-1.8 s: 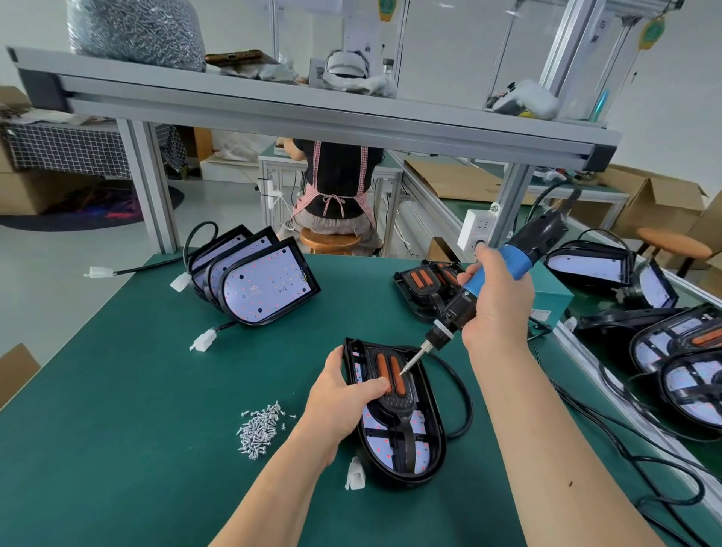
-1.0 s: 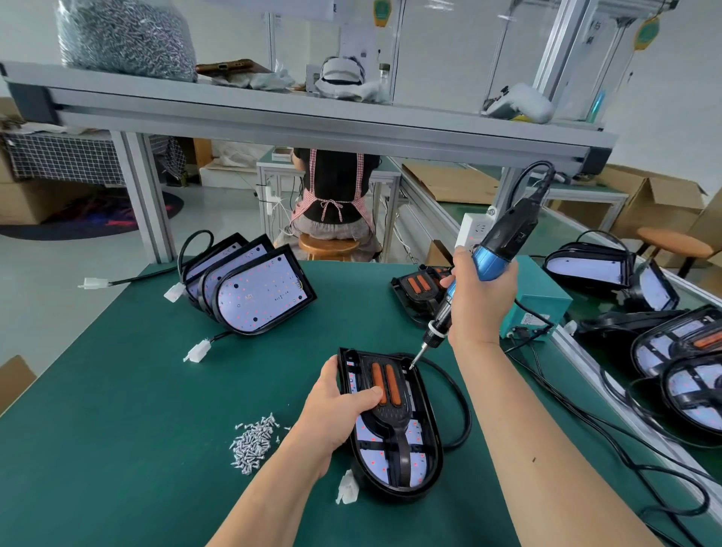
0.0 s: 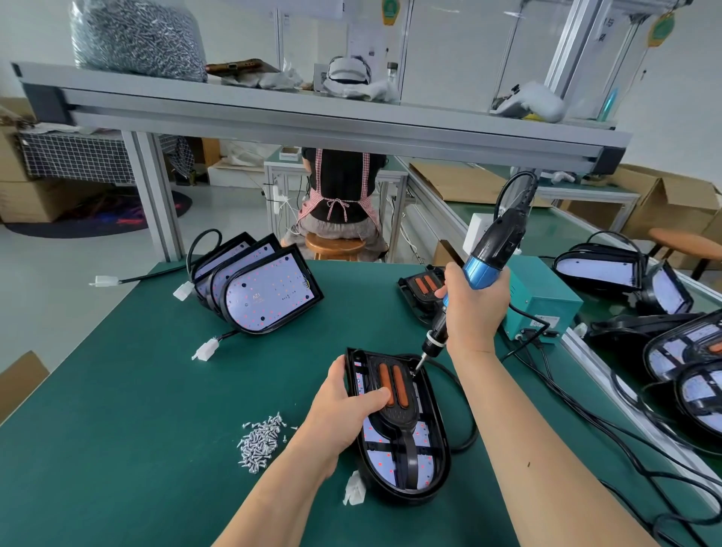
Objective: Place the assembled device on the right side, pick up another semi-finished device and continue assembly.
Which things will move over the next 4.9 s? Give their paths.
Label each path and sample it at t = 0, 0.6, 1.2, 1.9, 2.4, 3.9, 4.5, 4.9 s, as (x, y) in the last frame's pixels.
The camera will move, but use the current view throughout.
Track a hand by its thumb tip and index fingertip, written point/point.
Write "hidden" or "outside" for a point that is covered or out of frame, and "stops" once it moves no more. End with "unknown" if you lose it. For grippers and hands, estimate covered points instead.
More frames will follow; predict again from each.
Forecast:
blue and black electric screwdriver: (478, 276) (461, 275) (492, 277) (495, 395) (491, 393) (496, 388) stops
left hand: (391, 394)/(374, 360) (388, 394)/(374, 362) (390, 392)/(376, 363) (394, 396)/(378, 364) (292, 389)/(300, 396) (425, 436)/(435, 448) (424, 426)/(432, 440) (419, 429)/(429, 445)
right hand: (453, 266)/(469, 264) (435, 275)/(447, 266) (459, 266)/(470, 256) (509, 353)/(494, 360) (504, 349)/(488, 358) (525, 348)/(496, 355) stops

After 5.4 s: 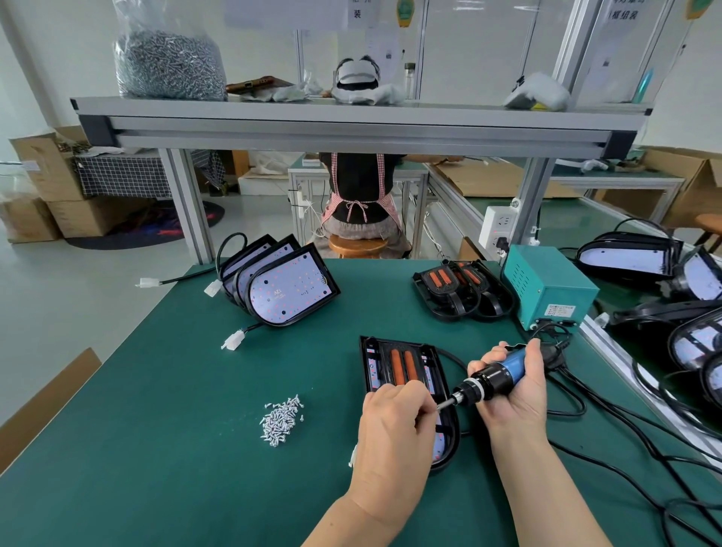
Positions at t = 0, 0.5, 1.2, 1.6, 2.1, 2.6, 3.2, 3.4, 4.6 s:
blue and black electric screwdriver: (504, 372) (502, 372) (502, 372) (504, 369) (509, 308) (498, 308) (488, 303) (484, 305) (489, 364)
left hand: (419, 409)/(426, 421) (420, 413)/(436, 383) (399, 368)/(345, 348) (411, 390)/(388, 365) (412, 391)/(389, 366) (413, 391)/(389, 365) (413, 391)/(389, 363) (413, 391)/(390, 364) (406, 378)/(382, 365)
right hand: (531, 333)/(505, 344) (527, 332)/(503, 344) (525, 331)/(501, 344) (523, 323)/(502, 336) (492, 276)/(495, 284) (476, 280)/(482, 290) (450, 302)/(462, 303) (448, 310)/(460, 308) (515, 325)/(487, 333)

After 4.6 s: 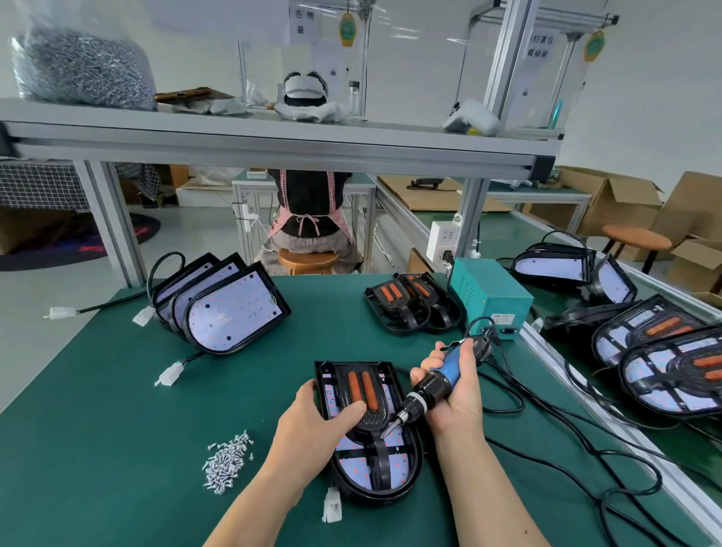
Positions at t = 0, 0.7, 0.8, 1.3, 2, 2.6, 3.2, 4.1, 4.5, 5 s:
blue and black electric screwdriver: (442, 377) (442, 377) (442, 378) (442, 376) (426, 357) (409, 347) (415, 348) (421, 354) stops
small silver screw: hidden hidden hidden hidden (321, 390) (327, 385) (330, 387) (333, 389) (335, 389) (339, 393)
left hand: (362, 400)/(337, 388) (233, 434)/(253, 428) (232, 433)/(254, 428) (261, 414)/(258, 415) (314, 398)/(325, 396) (325, 392)/(329, 385) (323, 394)/(327, 388) (328, 395)/(331, 390) (329, 396)/(332, 389) (332, 401)/(336, 394)
right hand: (464, 337)/(439, 346) (462, 337)/(439, 347) (462, 337)/(440, 347) (464, 335)/(439, 344) (445, 309)/(427, 319) (424, 303)/(419, 321) (428, 306)/(422, 326) (436, 307)/(433, 331) stops

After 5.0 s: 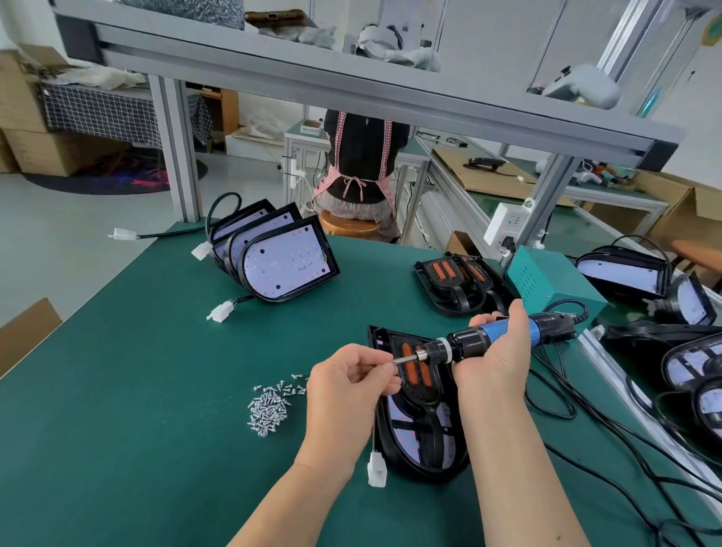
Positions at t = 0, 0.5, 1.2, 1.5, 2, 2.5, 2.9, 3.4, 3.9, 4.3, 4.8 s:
blue and black electric screwdriver: (483, 338) (485, 340) (522, 321) (506, 305) (481, 298) (473, 296) (472, 297) (510, 350) (494, 358) stops
small silver screw: (393, 362) (396, 366) (405, 399) (407, 411) (401, 417) (398, 419) hidden hidden hidden hidden hidden
left hand: (384, 368)/(391, 363) (388, 373)/(391, 366) (378, 332)/(366, 340) (420, 368)/(383, 365) (419, 365)/(385, 365) (413, 366)/(380, 368) (417, 364)/(381, 366) (419, 366)/(386, 365) (313, 348)/(315, 352) (305, 363)/(313, 365) (384, 359)/(389, 364)
right hand: (507, 294)/(500, 316) (511, 295)/(503, 316) (527, 273)/(522, 286) (491, 264)/(495, 279) (458, 266)/(460, 275) (437, 287)/(451, 290) (433, 291)/(444, 282) (535, 309)/(516, 316) (523, 320)/(495, 327) stops

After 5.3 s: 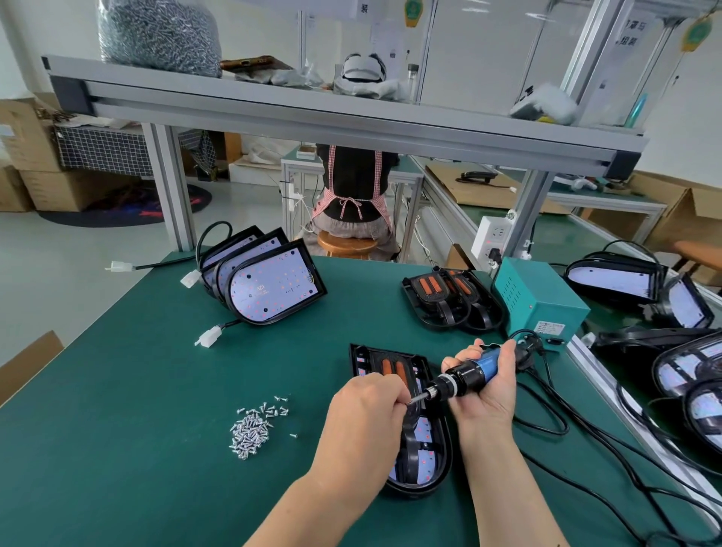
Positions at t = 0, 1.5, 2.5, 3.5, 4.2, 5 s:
blue and black electric screwdriver: (476, 371) (474, 370) (472, 371) (472, 373) (477, 351) (449, 286)
small silver screw: (408, 403) (415, 404) hidden (398, 412) (408, 393) (368, 360)
left hand: (396, 397)/(407, 404) (383, 420)/(409, 406) (389, 401)/(410, 392) (390, 382)/(363, 375) (386, 381)/(373, 362) (386, 382)/(374, 365)
right hand: (509, 336)/(479, 342) (498, 332)/(477, 341) (498, 332)/(474, 343) (497, 332)/(476, 343) (501, 304)/(477, 315) (452, 241)/(448, 259)

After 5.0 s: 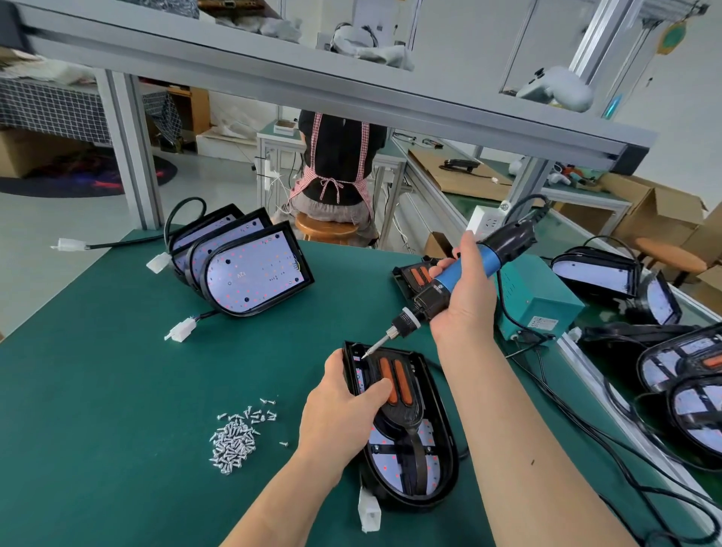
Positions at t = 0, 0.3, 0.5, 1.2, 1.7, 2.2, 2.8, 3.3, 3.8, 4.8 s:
blue and black electric screwdriver: (453, 280) (438, 259) (432, 253) (422, 248) (417, 246) (417, 252) (438, 257) (520, 248) (500, 370) (494, 375)
right hand: (460, 231)/(453, 250) (431, 219)/(433, 233) (419, 214)/(423, 228) (404, 216)/(410, 228) (390, 229)/(401, 233) (382, 247)/(395, 248) (401, 235)/(414, 238) (499, 205)/(502, 226) (482, 347)/(504, 357) (412, 373)/(407, 379)

